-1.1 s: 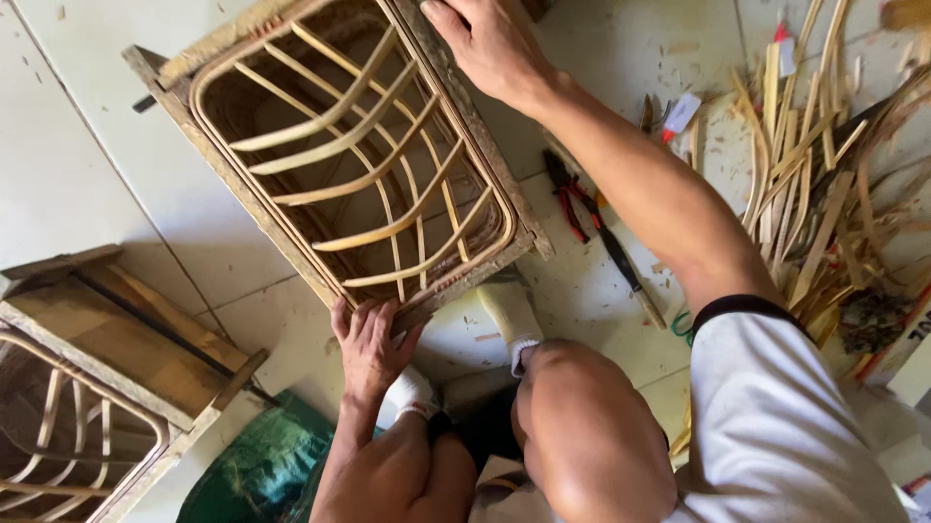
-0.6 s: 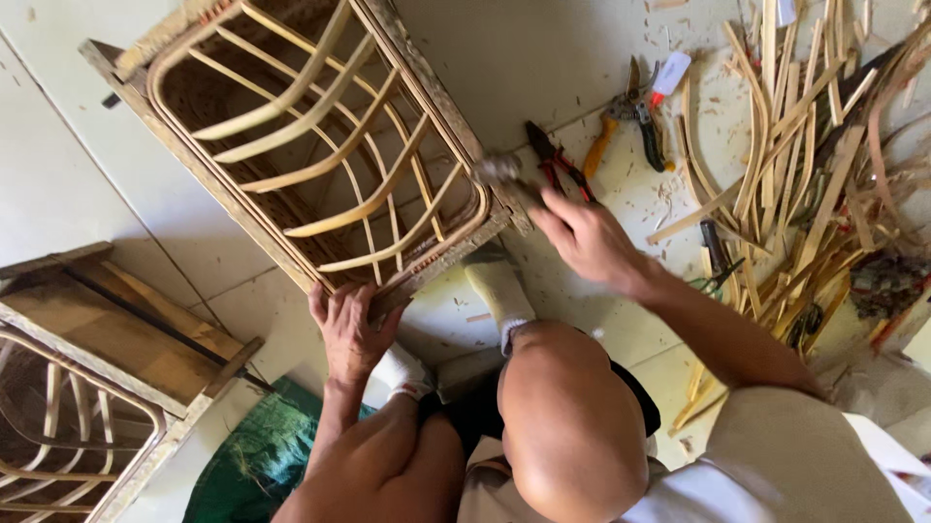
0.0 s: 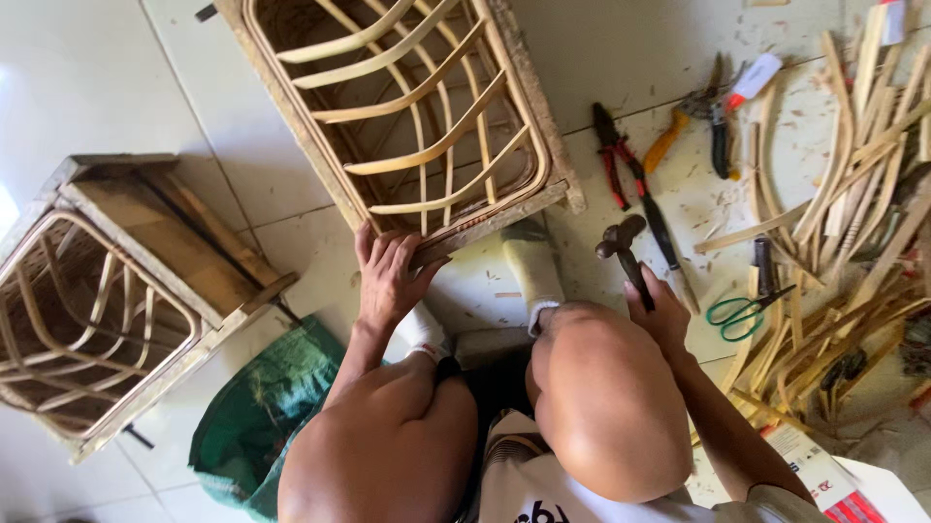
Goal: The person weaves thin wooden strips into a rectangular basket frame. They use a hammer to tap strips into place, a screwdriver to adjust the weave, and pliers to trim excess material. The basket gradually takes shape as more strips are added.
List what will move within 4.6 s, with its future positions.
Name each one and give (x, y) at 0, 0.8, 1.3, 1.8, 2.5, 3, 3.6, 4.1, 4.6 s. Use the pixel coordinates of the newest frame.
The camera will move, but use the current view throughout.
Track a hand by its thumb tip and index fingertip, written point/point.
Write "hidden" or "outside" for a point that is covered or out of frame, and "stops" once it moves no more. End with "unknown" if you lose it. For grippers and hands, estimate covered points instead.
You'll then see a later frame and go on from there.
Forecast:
rattan basket frame in wooden mold: (400, 94) (382, 110) (407, 89) (412, 73) (410, 77) (420, 75) (418, 76) (399, 85) (414, 93)
dark hammer: (628, 259) (609, 246) stops
red-handled pliers: (614, 151) (614, 151) (660, 59) (387, 119) (386, 119) (419, 193) (439, 227) (437, 225) (325, 11)
left hand: (441, 261)/(418, 236) (313, 193)/(314, 177) (341, 167)/(322, 132) (348, 151)/(327, 117) (351, 150)/(331, 116) (405, 234)/(381, 208) (414, 239)/(381, 211) (400, 249)/(376, 215) (257, 22)/(264, 8)
right hand: (627, 287)/(641, 264) (601, 188)/(628, 152) (641, 91)/(639, 89) (431, 139)/(437, 133) (432, 134)/(438, 123) (449, 211)/(462, 193) (469, 242)/(472, 222) (470, 240)/(480, 230) (335, 39)/(360, 49)

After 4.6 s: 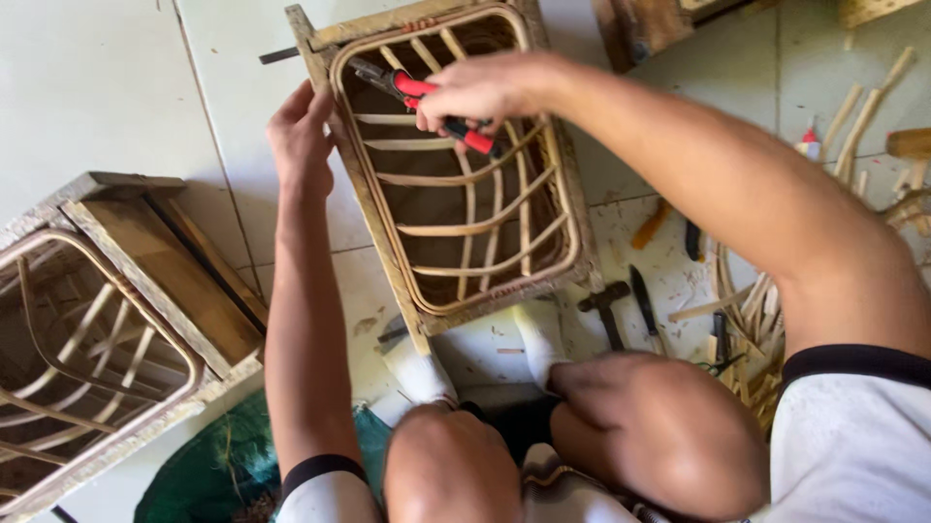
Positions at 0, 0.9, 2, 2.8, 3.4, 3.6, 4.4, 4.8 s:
rattan basket frame in wooden mold: (454, 167) (458, 164) (439, 162) (417, 173) (419, 172) (418, 178) (440, 171) (449, 162)
red-handled pliers: (415, 96) (400, 80) (600, 173) (604, 221) stops
white glue bottle with red cap: (719, 192) (719, 192) (719, 192) (719, 192) (725, 212) (759, 223) (579, 123) (464, 42)
left hand: (326, 85)/(327, 71) (348, 95)/(333, 67) (425, 323)/(424, 302) (421, 346)/(436, 331) (425, 339)/(447, 320) (430, 338)/(452, 320) (450, 330)/(458, 306) (456, 328)/(462, 304)
right hand: (424, 122)/(433, 130) (419, 103)/(432, 106) (602, 200)/(617, 154) (642, 231)/(639, 218) (717, 216)/(720, 202) (739, 223)/(757, 212) (579, 153)/(554, 135) (465, 76)/(467, 35)

